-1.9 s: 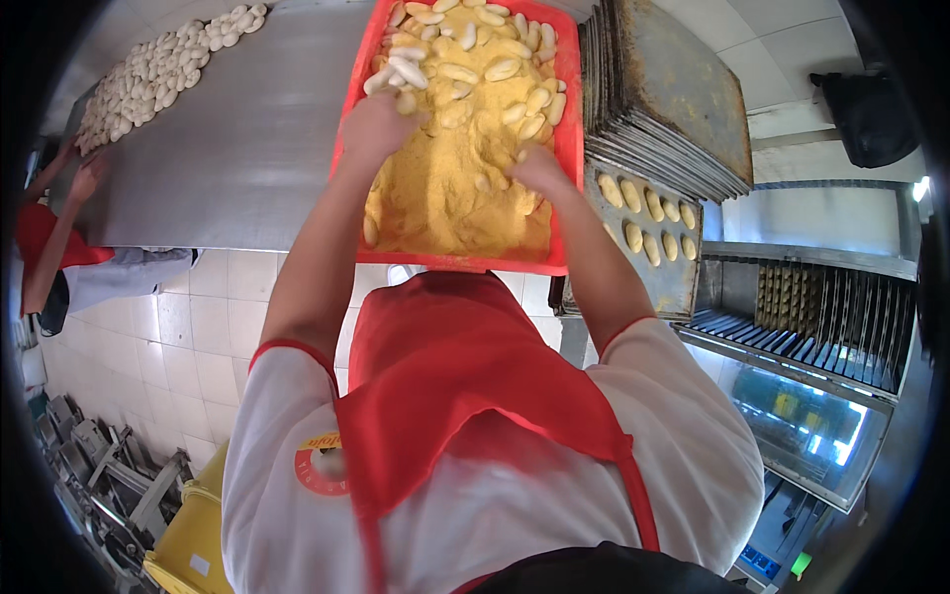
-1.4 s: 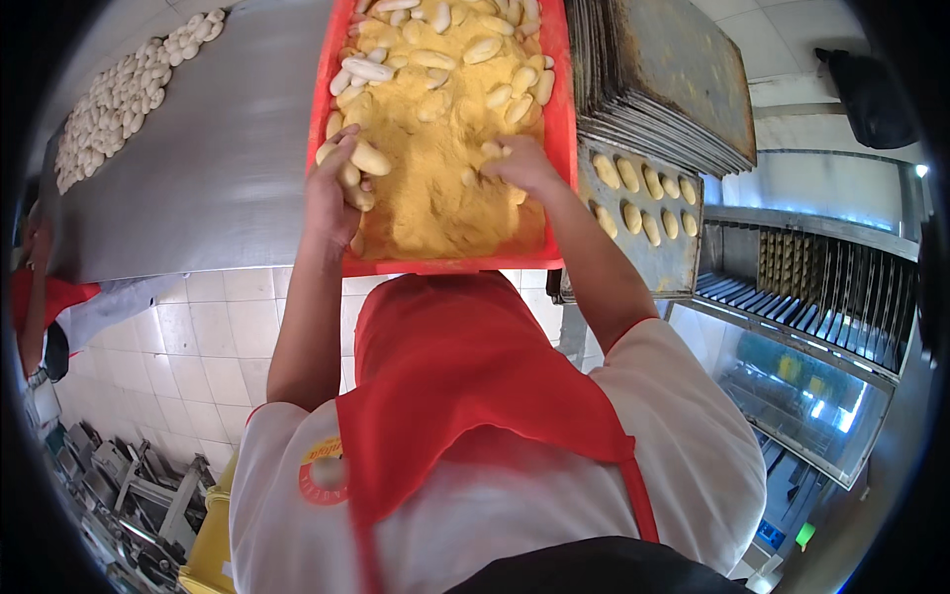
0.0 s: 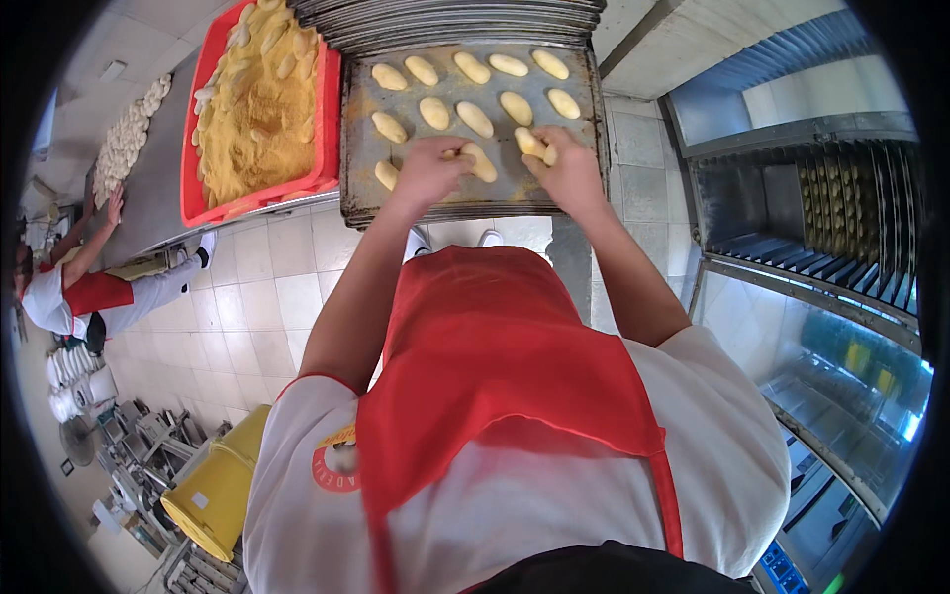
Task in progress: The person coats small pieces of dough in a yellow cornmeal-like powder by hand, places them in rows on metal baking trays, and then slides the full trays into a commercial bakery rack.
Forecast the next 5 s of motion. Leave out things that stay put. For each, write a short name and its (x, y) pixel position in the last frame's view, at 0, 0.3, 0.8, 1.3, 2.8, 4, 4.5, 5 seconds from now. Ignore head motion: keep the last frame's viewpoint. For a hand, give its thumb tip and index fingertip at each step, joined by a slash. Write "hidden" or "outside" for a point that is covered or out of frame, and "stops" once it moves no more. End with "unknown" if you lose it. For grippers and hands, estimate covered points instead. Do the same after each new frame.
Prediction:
metal baking tray: (472, 131) (472, 131) (472, 131) (470, 131) (724, 222) (790, 181) hidden hidden
handful of coated dough pieces: (534, 146) (527, 163) (558, 159) (567, 160) (567, 160) hidden hidden hidden
left hand: (468, 162)/(468, 147) (470, 168)/(474, 148) (323, 102)/(299, 75) (346, 203)/(344, 186) (657, 191)/(668, 184) (600, 240)/(587, 231) (548, 421)/(545, 419) (459, 423)/(451, 417)
right hand: (526, 161)/(536, 137) (528, 177)/(541, 152) (539, 166)/(557, 149) (594, 183)/(609, 172) (697, 263)/(694, 258) (776, 187)/(775, 182) (684, 207)/(677, 194) (605, 155)/(597, 138)

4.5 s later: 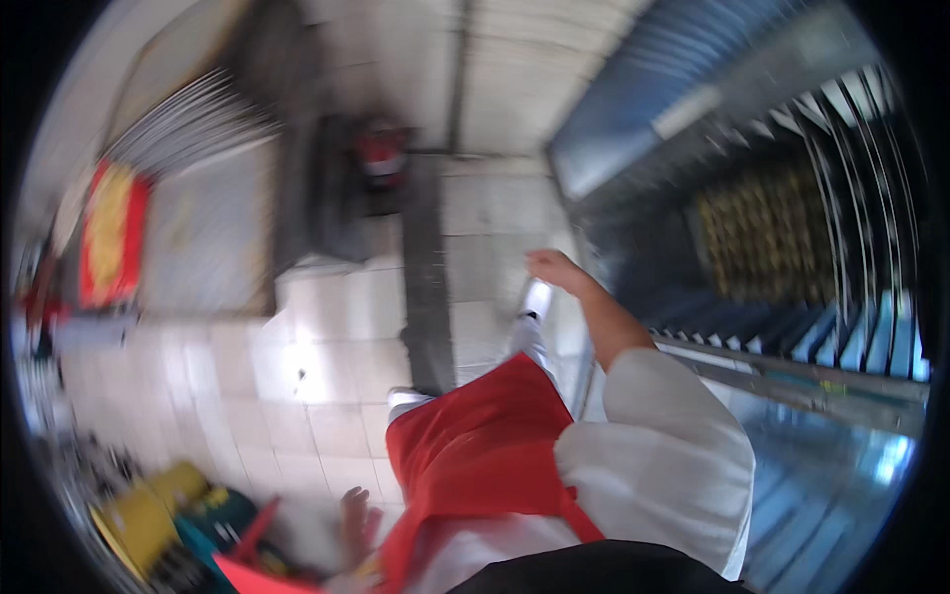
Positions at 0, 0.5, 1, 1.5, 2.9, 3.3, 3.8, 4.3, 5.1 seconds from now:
handful of coated dough pieces: hidden hidden hidden hidden hidden (117, 225) (122, 237) (135, 196) (216, 176)
handful of coated dough pieces: hidden hidden hidden hidden (119, 198) (132, 214) (124, 211) (154, 172) (228, 154)
left hand: (367, 491)/(367, 489) (270, 459)/(270, 455) (96, 274)/(90, 264) (121, 177)/(119, 150) (99, 194)/(102, 188) (110, 222)/(109, 215) (111, 244)/(112, 231) (123, 193)/(130, 180) (210, 163)/(214, 148)
right hand: (526, 267)/(523, 256) (306, 169)/(305, 157) (114, 272)/(121, 244) (114, 184)/(128, 183) (120, 211)/(129, 200) (130, 222)/(149, 206) (124, 224)/(133, 211) (156, 184)/(167, 171) (232, 162)/(247, 151)

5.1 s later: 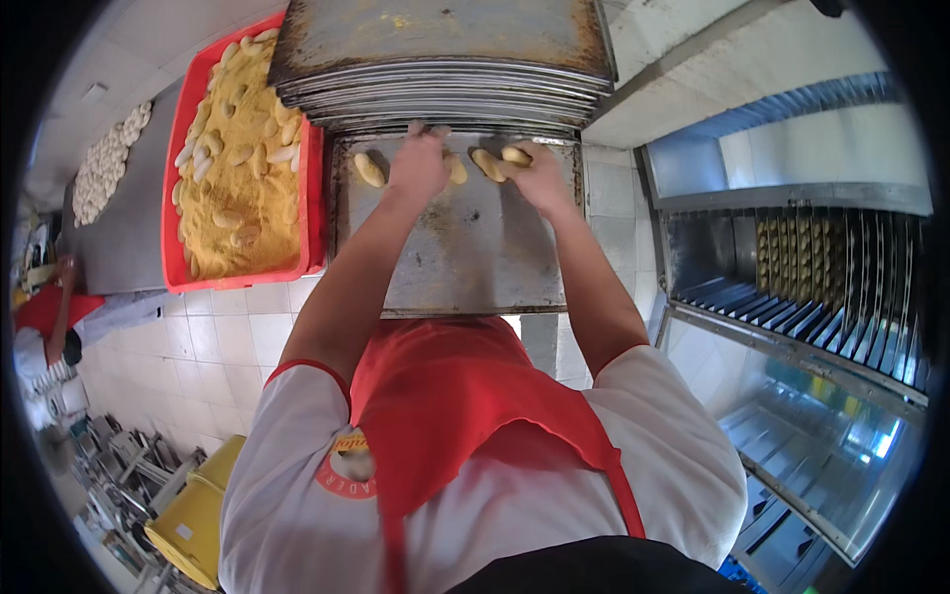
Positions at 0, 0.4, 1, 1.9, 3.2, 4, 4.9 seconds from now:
handful of coated dough pieces: (448, 166) (490, 165) (453, 162) stops
handful of coated dough pieces: (502, 159) (543, 165) stops
handful of coated dough pieces: hidden hidden hidden hidden (220, 186) (215, 187) (382, 211)
handful of coated dough pieces: hidden hidden hidden hidden (231, 176) (267, 222) (414, 211)
left hand: (454, 156)/(455, 137) (484, 168)/(492, 147) (189, 225)/(190, 215) (241, 230)/(241, 216) (211, 199)/(214, 180) (200, 184)/(209, 172) (374, 214)/(363, 208)
right hand: (502, 167)/(510, 154) (530, 166)/(546, 159) (285, 234)/(288, 229) (488, 200)/(495, 193) (230, 173)/(234, 157) (261, 227)/(270, 205) (414, 223)/(422, 202)

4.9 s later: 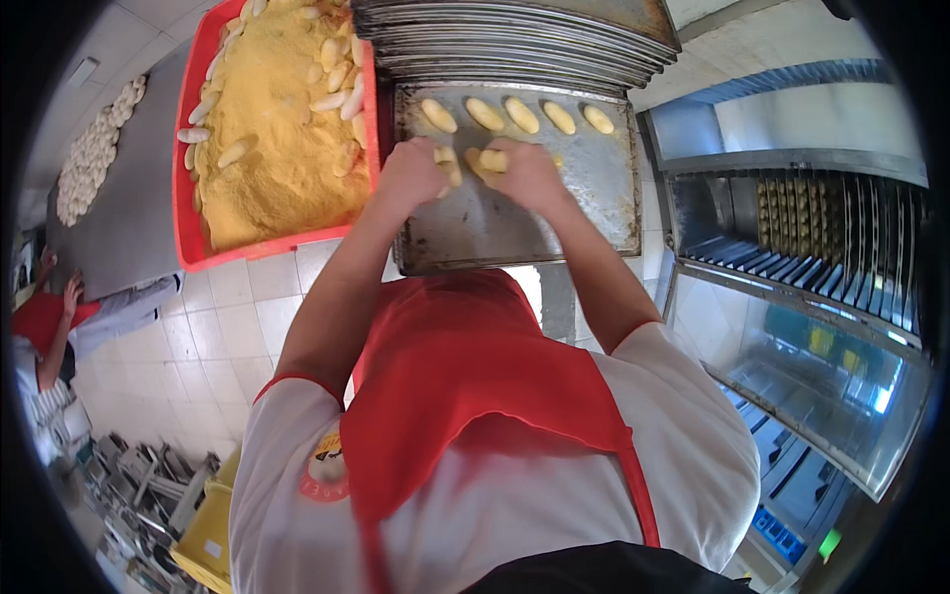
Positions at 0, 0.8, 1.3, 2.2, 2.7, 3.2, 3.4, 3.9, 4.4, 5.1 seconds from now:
handful of coated dough pieces: (445, 163) (531, 170) (576, 168) (546, 164) stops
handful of coated dough pieces: (487, 160) (579, 160) (608, 162) (618, 164) stops
handful of coated dough pieces: hidden hidden hidden hidden hidden hidden hidden (246, 153) (265, 165) (422, 214)
handful of coated dough pieces: hidden hidden hidden hidden hidden hidden hidden (341, 151) (345, 158) (527, 183)
left hand: (446, 164)/(429, 159) (537, 164)/(533, 147) (584, 173)/(577, 163) (241, 179)/(226, 154) (222, 179)/(227, 180) (264, 115)/(265, 103) (247, 150)/(239, 112) (243, 157)/(245, 137) (264, 162)/(260, 149) (426, 213)/(421, 196)
right hand: (489, 173)/(494, 152) (574, 159)/(579, 152) (606, 160)/(611, 151) (272, 173)/(285, 163) (218, 132)/(218, 118) (277, 127)/(309, 110) (304, 141)/(323, 120) (315, 155)/(327, 126) (305, 178)/(330, 151) (504, 205)/(510, 182)

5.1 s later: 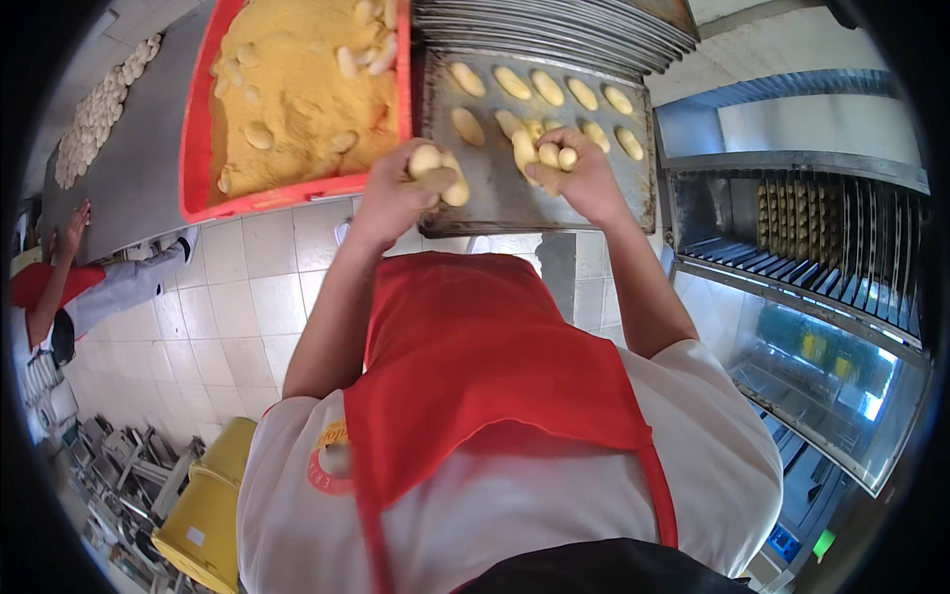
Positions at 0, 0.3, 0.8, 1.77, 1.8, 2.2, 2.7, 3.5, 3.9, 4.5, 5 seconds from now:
metal baking tray: (537, 141) (537, 141) (537, 141) (537, 141) (537, 141) (543, 145) (554, 143) (660, 208) (648, 209) (630, 227) (749, 153)
handful of coated dough pieces: (438, 172) (464, 185) (551, 181) (477, 120) (436, 89) hidden hidden hidden hidden hidden hidden
handful of coated dough pieces: (542, 154) (529, 179) (576, 168) (601, 180) (603, 179) (615, 184) (615, 184) (615, 184) (615, 184) (615, 184) hidden
left hand: (443, 171)/(437, 156) (478, 182)/(454, 167) (559, 184)/(546, 167) (505, 116)/(484, 90) (467, 90)/(441, 64) (409, 216)/(398, 191) (414, 204)/(419, 182) (519, 249)/(532, 204) (497, 210)/(519, 177) (466, 213)/(470, 177) (392, 376)/(374, 346)
right hand: (523, 168)/(529, 147) (546, 196)/(547, 172) (588, 188)/(594, 169) (622, 201)/(624, 189) (621, 200)/(623, 189) (646, 218)/(650, 206) (649, 214)/(643, 203) (654, 287)/(651, 273) (610, 286)/(612, 272) (595, 298)/(590, 284) (718, 227)/(719, 202)

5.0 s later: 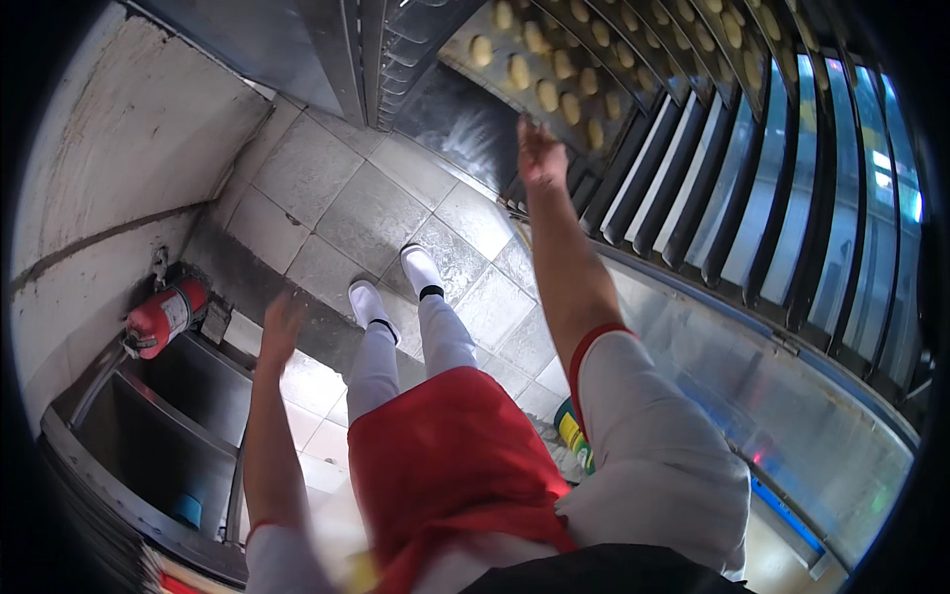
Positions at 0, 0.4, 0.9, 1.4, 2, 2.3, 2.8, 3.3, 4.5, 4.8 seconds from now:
metal baking tray: (542, 77) (588, 20) hidden hidden hidden hidden hidden hidden hidden hidden
left hand: (299, 319)/(283, 300) (353, 493)/(342, 486) (443, 586)/(440, 580) outside unknown
right hand: (533, 123)/(532, 114) (498, 110)/(485, 108) (345, 369)/(327, 350) unknown

